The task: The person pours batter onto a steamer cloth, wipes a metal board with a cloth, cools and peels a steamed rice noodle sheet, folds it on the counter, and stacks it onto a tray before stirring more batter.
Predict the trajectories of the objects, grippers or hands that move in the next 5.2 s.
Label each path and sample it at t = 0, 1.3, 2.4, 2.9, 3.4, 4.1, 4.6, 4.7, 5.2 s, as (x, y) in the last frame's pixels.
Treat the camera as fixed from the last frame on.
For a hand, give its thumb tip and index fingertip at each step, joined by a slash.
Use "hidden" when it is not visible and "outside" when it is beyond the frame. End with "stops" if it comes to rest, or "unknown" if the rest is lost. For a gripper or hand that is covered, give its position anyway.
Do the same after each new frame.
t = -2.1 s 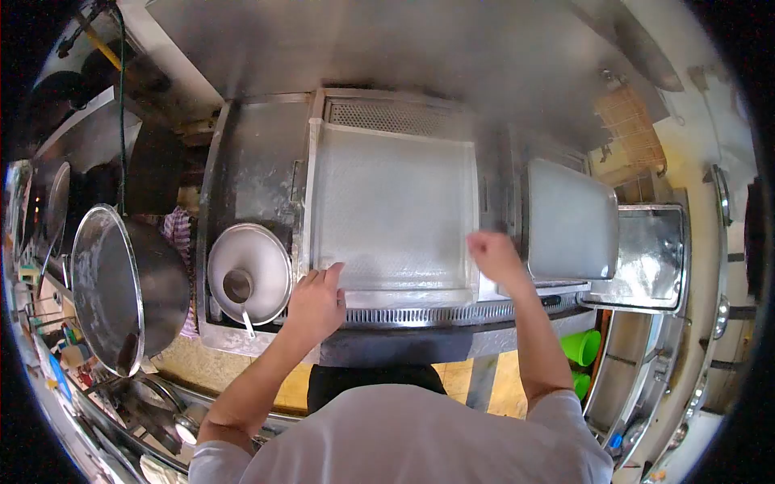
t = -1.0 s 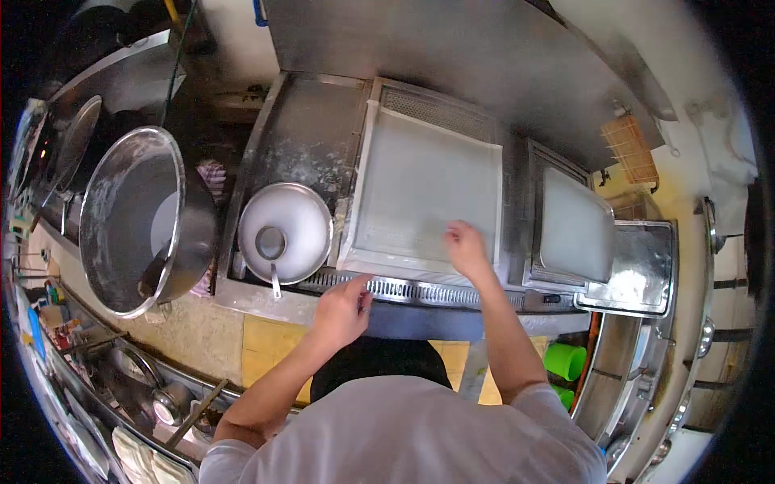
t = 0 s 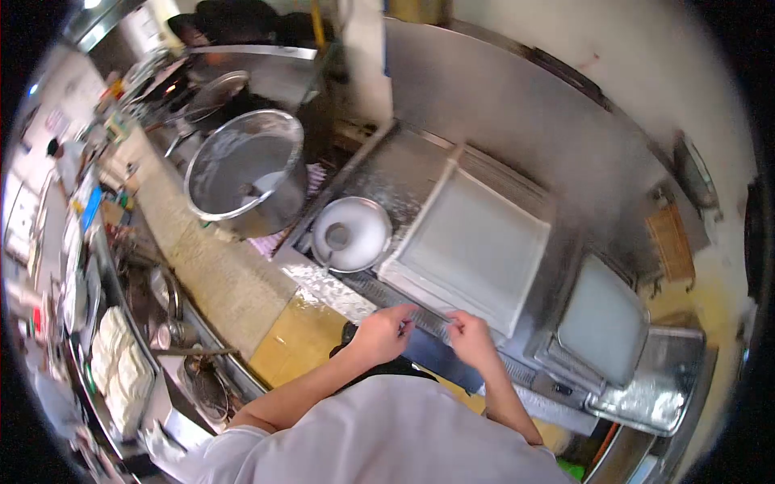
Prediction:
long ladle with wooden handle: (252, 194) (252, 194) (236, 183) (227, 202) (236, 186) (229, 193) (235, 185) (242, 182) (233, 189)
left hand: (409, 326)/(414, 307) (153, 271)/(150, 259) (168, 234)/(168, 224) (164, 237)/(165, 228) (211, 220)/(212, 212) (207, 217)/(208, 211) (209, 218)/(210, 211) (209, 217)/(210, 211) (207, 212)/(207, 204)
right hand: (449, 327)/(449, 317) (207, 210)/(193, 179) (236, 184)/(240, 181) (217, 204)/(221, 200) (231, 185)/(243, 181) (228, 199)/(237, 196) (234, 198)/(241, 195) (236, 190)/(243, 188) (225, 191)/(231, 189)

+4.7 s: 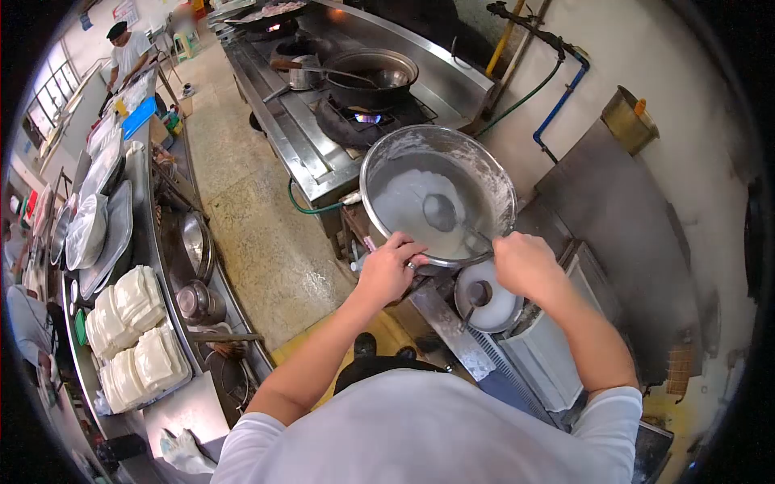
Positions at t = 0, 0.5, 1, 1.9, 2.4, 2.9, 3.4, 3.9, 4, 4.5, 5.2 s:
long ladle with wooden handle: (475, 235) (490, 248) (489, 235) (400, 147) (399, 154) (395, 148) (394, 150) (394, 139) (391, 139) (403, 157) (403, 157)
small metal cup with handle: (478, 293) (478, 293) (478, 293) (485, 290) (522, 272) (440, 203) (424, 243) (413, 207) (426, 195) (535, 234) (596, 345)
left hand: (423, 259)/(424, 250) (429, 254)/(425, 241) (454, 225)/(454, 210) (407, 129)/(409, 122) (402, 139)/(405, 127) (402, 147)/(406, 132) (399, 148)/(404, 133) (402, 138)/(399, 127) (403, 141)/(393, 126) (467, 202)/(467, 174) (547, 354)/(554, 343)
right hand: (505, 262)/(506, 259) (522, 272)/(519, 267) (520, 255)/(517, 254) (478, 306)/(485, 313) (510, 294)/(506, 291) (456, 220)/(457, 220) (433, 264)/(435, 266) (433, 230)/(433, 237) (447, 221)/(450, 228) (552, 266)/(542, 270) (588, 362)/(587, 365)

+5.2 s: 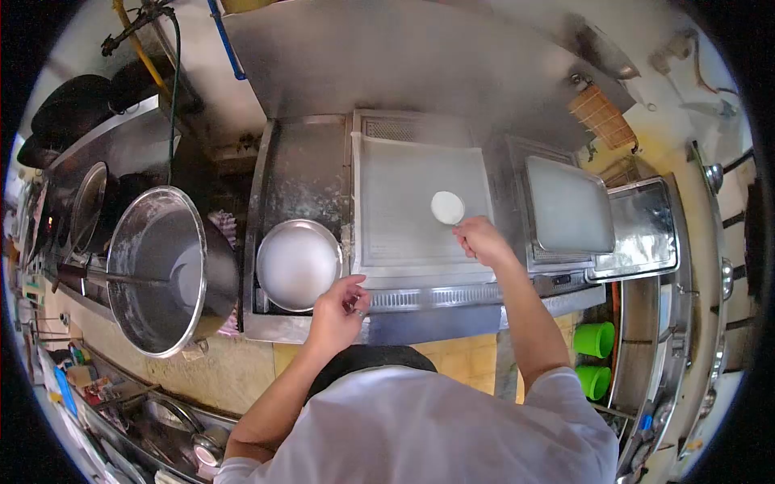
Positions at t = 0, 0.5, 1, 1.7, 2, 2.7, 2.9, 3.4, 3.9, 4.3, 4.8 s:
small metal cup with handle: (447, 208) (454, 208) (459, 221) (469, 164) (485, 163) (514, 221) (514, 216) (422, 221) (310, 281) stops
left hand: (364, 301)/(361, 280) (360, 300)/(359, 280) (337, 304)/(337, 285) (369, 285)/(367, 264) (414, 246)/(391, 219) (465, 180)/(438, 155) (474, 191)/(450, 164) (317, 264)/(307, 252) (301, 330)/(297, 321) (309, 393)/(302, 385) outside
right hand: (458, 231)/(459, 236) (463, 227)/(464, 236) (464, 240)/(467, 241) (468, 196)/(470, 184) (483, 209)/(485, 182) (511, 265)/(510, 242) (511, 264)/(510, 236) (442, 264)/(430, 245) (330, 302)/(321, 301) (321, 355)/(303, 341) (288, 483)/(269, 478)

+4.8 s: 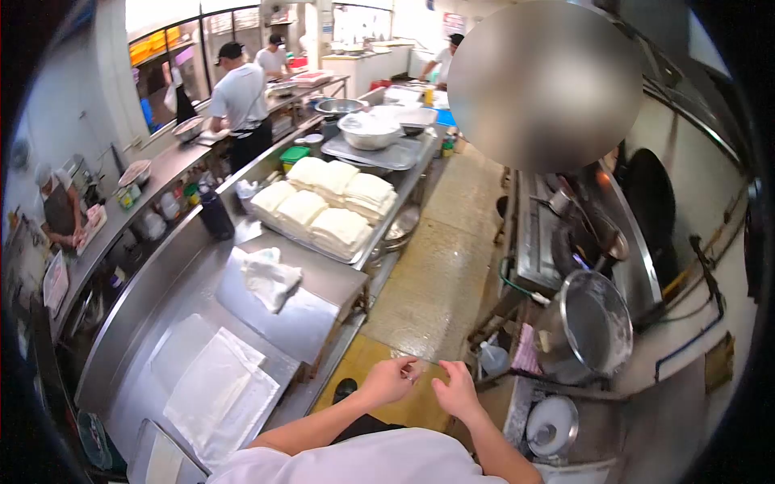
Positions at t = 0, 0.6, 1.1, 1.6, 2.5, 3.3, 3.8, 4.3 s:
rectangular steel steamer lid: (288, 296) (288, 296) (282, 291) (329, 305) outside outside stops
crumpled white rag with blue mark: (269, 277) (269, 277) (266, 273) (315, 294) outside outside outside outside
left hand: (418, 374)/(414, 361) (259, 289)/(252, 280) (254, 285)/(249, 277) (322, 318)/(326, 304) outside (565, 475)/(570, 469) stops
right hand: (435, 381)/(442, 363) (265, 274)/(269, 258) (264, 273)/(272, 262) (324, 303)/(331, 289) outside outside outside outside

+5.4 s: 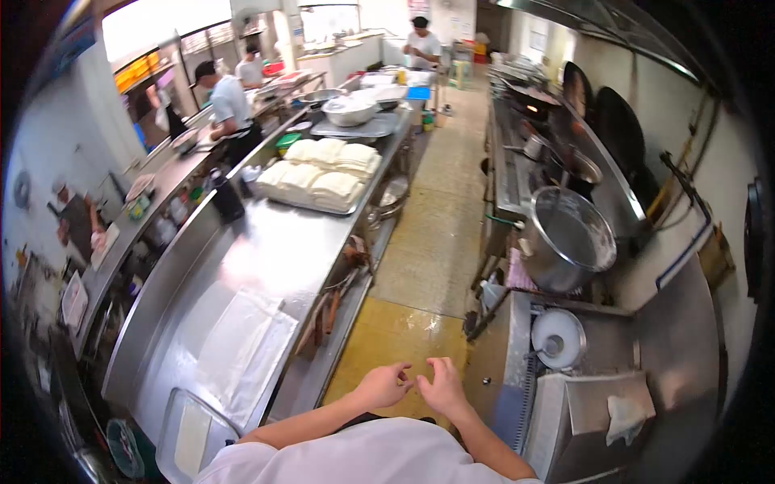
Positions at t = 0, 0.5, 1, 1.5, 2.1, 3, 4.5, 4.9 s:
thin white steamer cloth: (246, 347) (246, 347) (246, 347) (253, 347) (256, 345) (354, 407) outside outside
left hand: (412, 383)/(409, 368) (256, 399)/(238, 393) (242, 400)/(233, 396) (246, 405)/(242, 401) (238, 387)/(232, 385) (332, 463)/(340, 456) outside outside
right hand: (420, 377)/(430, 361) (299, 387)/(303, 372) (241, 396)/(237, 384) (249, 400)/(243, 387) (272, 324)/(272, 323) (445, 429)/(443, 429) unknown

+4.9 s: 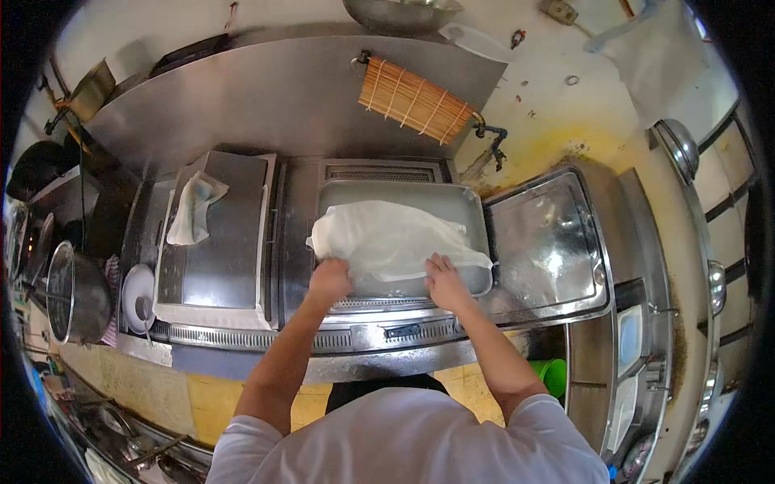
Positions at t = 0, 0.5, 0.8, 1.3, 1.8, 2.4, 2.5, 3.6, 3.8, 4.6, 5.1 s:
thin white steamer cloth: (394, 240) (425, 254) (404, 243) (395, 241) (403, 252) (427, 267) (397, 249) (447, 273) (396, 245) (444, 279) (414, 267)
left hand: (350, 275)/(344, 272) (417, 219)/(422, 207) (355, 199)/(362, 185) (328, 191)/(343, 167) (337, 219)/(347, 196) (382, 232)/(401, 213) (363, 218)/(378, 196) (402, 225)/(420, 209) (329, 194)/(337, 167) (403, 236)/(424, 218) (314, 235)/(299, 229)
right hand: (430, 283)/(429, 263) (408, 234)/(402, 229) (456, 258)/(450, 255) (462, 256)/(458, 251) (452, 251)/(446, 242) (407, 250)/(399, 242) (405, 257)/(399, 250) (434, 238)/(429, 223) (442, 265)/(437, 259) (419, 258)/(407, 249) (491, 242)/(487, 240)

